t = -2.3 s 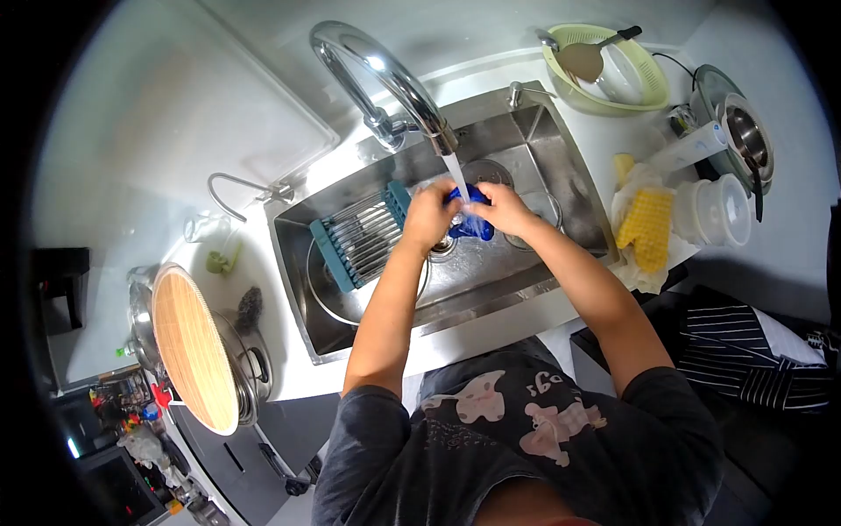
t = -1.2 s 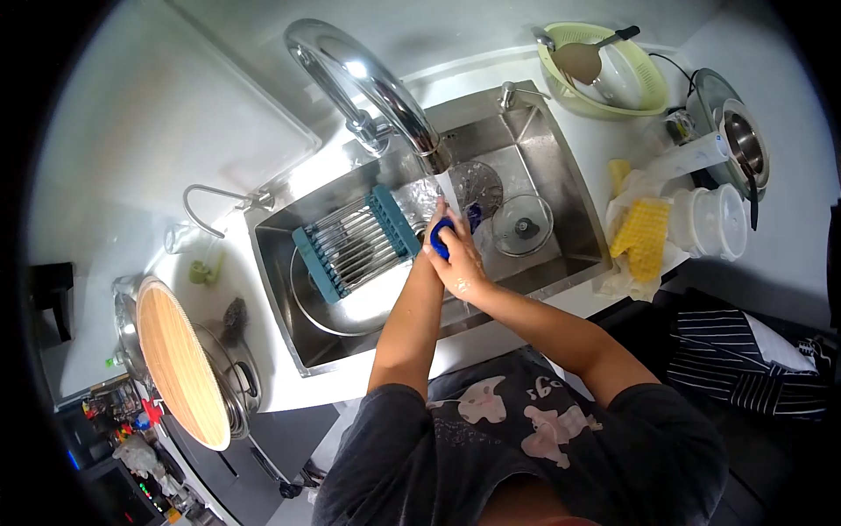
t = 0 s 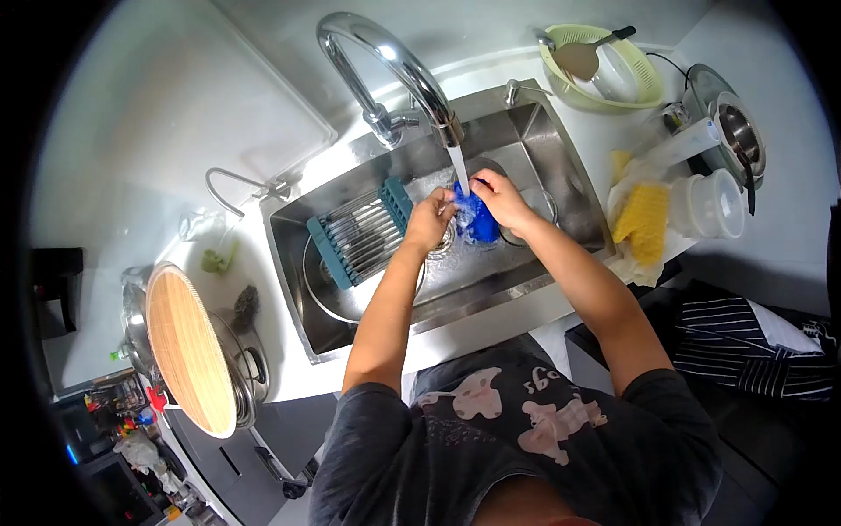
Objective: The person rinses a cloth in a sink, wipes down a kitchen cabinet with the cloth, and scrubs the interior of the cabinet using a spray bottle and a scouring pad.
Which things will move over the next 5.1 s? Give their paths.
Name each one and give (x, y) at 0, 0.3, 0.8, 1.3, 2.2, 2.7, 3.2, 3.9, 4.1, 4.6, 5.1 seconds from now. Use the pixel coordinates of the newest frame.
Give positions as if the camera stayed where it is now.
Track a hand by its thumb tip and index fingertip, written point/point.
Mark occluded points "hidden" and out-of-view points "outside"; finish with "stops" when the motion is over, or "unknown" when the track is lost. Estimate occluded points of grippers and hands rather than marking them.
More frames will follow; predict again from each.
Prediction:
blue cloth: (476, 216) (484, 203) (485, 207) (464, 192) (448, 212) (450, 205) (454, 203) (454, 216) (440, 229) (456, 247) (497, 228)
left hand: (455, 210)/(452, 197) (458, 189)/(455, 175) (452, 206)/(453, 196) (439, 183)/(460, 184) (453, 202)/(474, 198) (442, 212)/(426, 200) (428, 114)/(421, 99) (457, 242)/(455, 202) (426, 242)/(429, 206) (431, 239)/(448, 223) (476, 245)/(490, 200)
right hand: (467, 187)/(468, 187) (469, 196)/(468, 193) (498, 201)/(501, 173) (468, 172)/(466, 170) (439, 221)/(448, 210) (466, 211)/(475, 217) (467, 179)/(463, 184) (462, 184)/(463, 190) (469, 215)/(470, 211) (500, 218)/(439, 234) (490, 244)/(487, 239)

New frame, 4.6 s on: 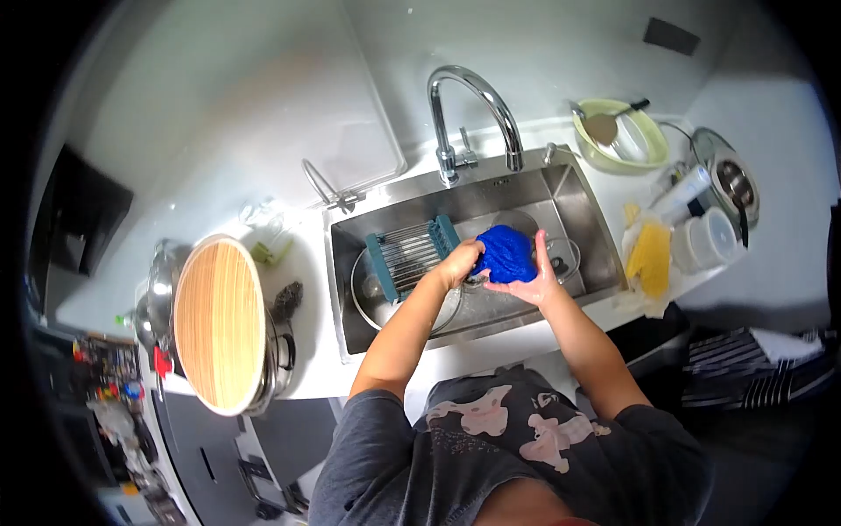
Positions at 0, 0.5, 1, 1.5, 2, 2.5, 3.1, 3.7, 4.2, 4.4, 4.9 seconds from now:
blue cloth: (505, 255) (538, 242) (511, 245) (523, 241) (550, 237) (519, 234) (518, 233) (534, 231) (536, 245) (533, 238) (544, 260)
left hand: (485, 248)/(498, 240) (521, 253)/(535, 217) (510, 256)/(502, 239) (521, 259)/(508, 201) (538, 243)/(571, 224) (517, 238)/(514, 220) (518, 247)/(512, 224) (541, 247)/(539, 213) (545, 259)/(535, 230) (542, 254)/(532, 224) (517, 304)/(501, 264)
right hand: (542, 231)/(494, 241) (531, 256)/(528, 253) (524, 254)/(518, 236) (526, 256)/(518, 225) (543, 267)/(546, 262) (527, 247)/(528, 239) (529, 237)/(523, 227) (547, 238)/(542, 224) (551, 243)/(540, 233) (546, 236)/(536, 225) (551, 267)/(550, 243)

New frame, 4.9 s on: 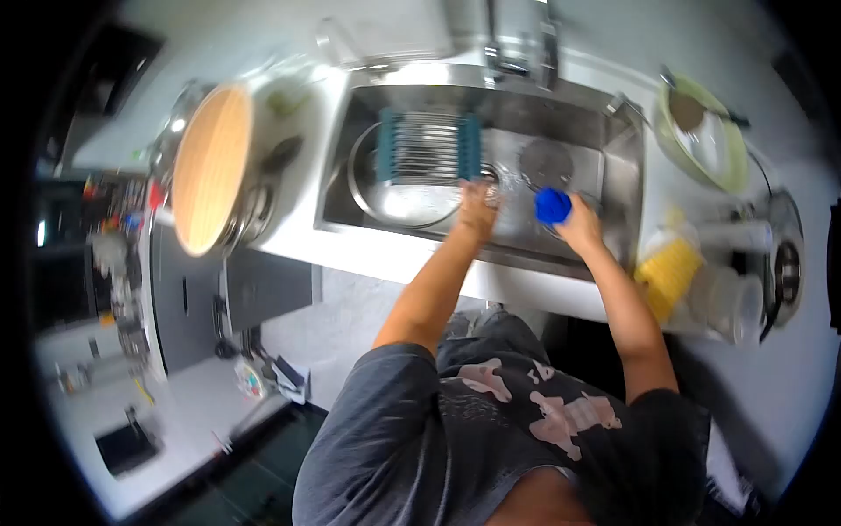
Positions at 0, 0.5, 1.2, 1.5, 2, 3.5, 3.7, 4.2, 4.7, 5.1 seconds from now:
blue cloth: (552, 206) (372, 344) (250, 433) (213, 404) (178, 348) (182, 266) (182, 268) (198, 271) (228, 291) (225, 275)
left hand: (502, 238)/(505, 188) (361, 357)/(363, 318) (253, 442)/(243, 430) (219, 413)/(211, 402) (174, 354)/(173, 347) (179, 270)/(182, 265) (185, 272)/(190, 271) (194, 283)/(198, 278) (228, 290)/(228, 289) (229, 282)/(229, 280)
right hand: (556, 218)/(568, 192) (490, 271)/(489, 225) (247, 428)/(243, 416) (211, 407)/(212, 398) (178, 348)/(183, 339) (183, 263)/(185, 261) (176, 270)/(178, 267) (206, 293)/(206, 284) (223, 316)/(228, 312) (223, 338)/(231, 331)

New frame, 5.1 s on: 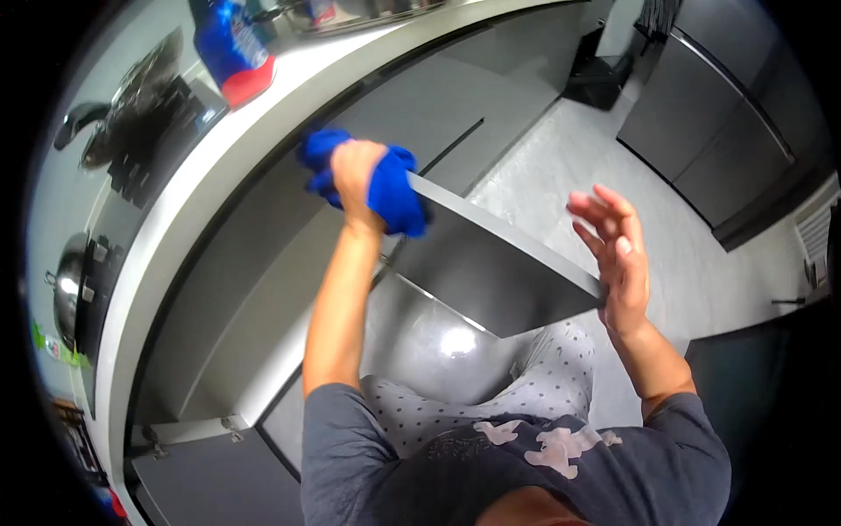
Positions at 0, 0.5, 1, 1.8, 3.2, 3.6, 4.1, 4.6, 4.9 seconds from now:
blue cloth: (374, 184) (563, 308) (565, 307) (463, 236) (366, 249) (376, 232) (406, 278) (413, 278) (435, 306)
dark grey cabinet door: (480, 263) (442, 250) (438, 247) (464, 241) (454, 224) (458, 221) (447, 228) stops
left hand: (410, 167)/(404, 158) (593, 319)/(599, 302) (610, 331)/(616, 319) (484, 228)/(464, 194) (365, 226)/(361, 226) (365, 225)/(364, 225) (383, 256)/(390, 256) (394, 271)/(397, 270) (438, 284)/(433, 281)
right hand: (623, 238)/(593, 189) (675, 247)/(614, 211) (643, 269)/(603, 232) (598, 291)/(569, 247) (586, 296)/(577, 247) (590, 299)/(577, 250) (577, 293)/(547, 264) (583, 282)/(555, 260) (590, 271)/(562, 250)

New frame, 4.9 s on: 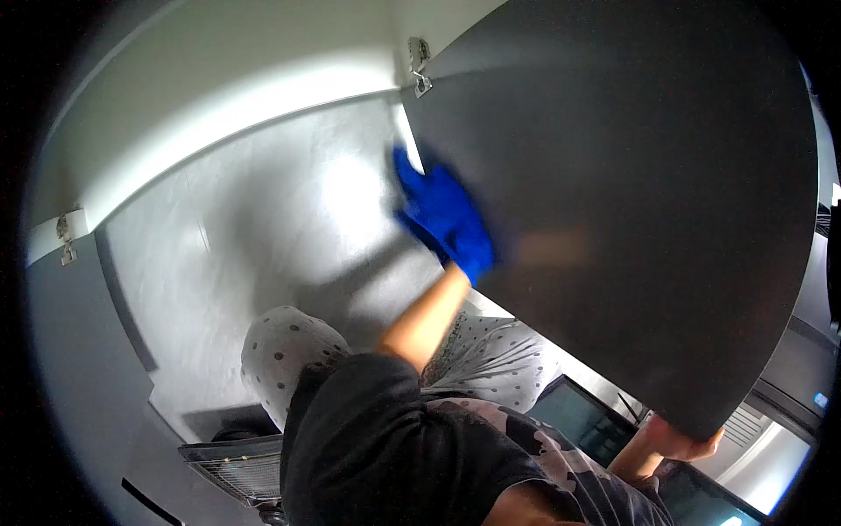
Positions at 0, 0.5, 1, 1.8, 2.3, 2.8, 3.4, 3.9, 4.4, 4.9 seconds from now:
blue cloth: (447, 217) (409, 172) (563, 233) (665, 342) (639, 380) (711, 370) (705, 112) (552, 291) (555, 119) (419, 105)
dark grey cabinet door: (624, 197) (588, 203) (624, 215) (723, 264) (758, 392) (761, 334) (717, 349) (625, 193) (624, 189) (590, 180)
left hand: (478, 195)/(467, 181) (423, 163)/(425, 151) (620, 316)/(628, 286) (675, 401)/(693, 386) (659, 398)/(679, 381) (700, 399)/(722, 383) (731, 155)/(724, 141) (569, 280)/(568, 260) (580, 142)/(567, 100) (419, 76)/(399, 62)
right hand: (715, 433)/(720, 398) (701, 409)/(722, 386) (720, 411)/(725, 374) (738, 405)/(734, 341) (741, 420)/(728, 347) (728, 414)/(725, 360) (727, 422)/(729, 349) (729, 390)/(729, 359) (720, 401)/(722, 368) (722, 392)/(724, 351)

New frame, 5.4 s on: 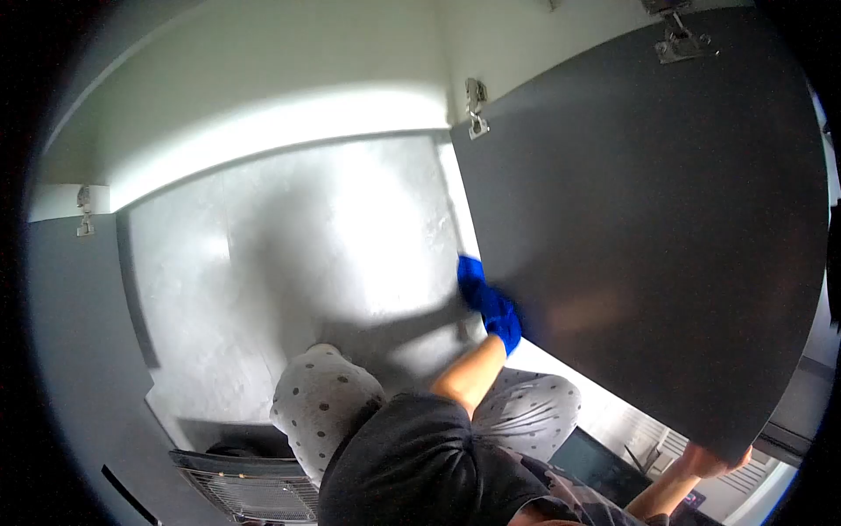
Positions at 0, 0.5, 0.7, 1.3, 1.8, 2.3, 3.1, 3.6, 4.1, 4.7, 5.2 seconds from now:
blue cloth: (491, 305) (582, 395) (616, 450) (194, 312) (140, 100) hidden (139, 94) (90, 122) (92, 123) (89, 166) (252, 98)
dark grey cabinet door: (644, 237) (712, 237) (786, 281) hidden hidden hidden hidden hidden hidden hidden hidden
left hand: (508, 252)/(499, 232) (625, 369)/(632, 343) (662, 427)/(672, 391) (228, 438)/(248, 393) (106, 129)/(112, 75) unknown

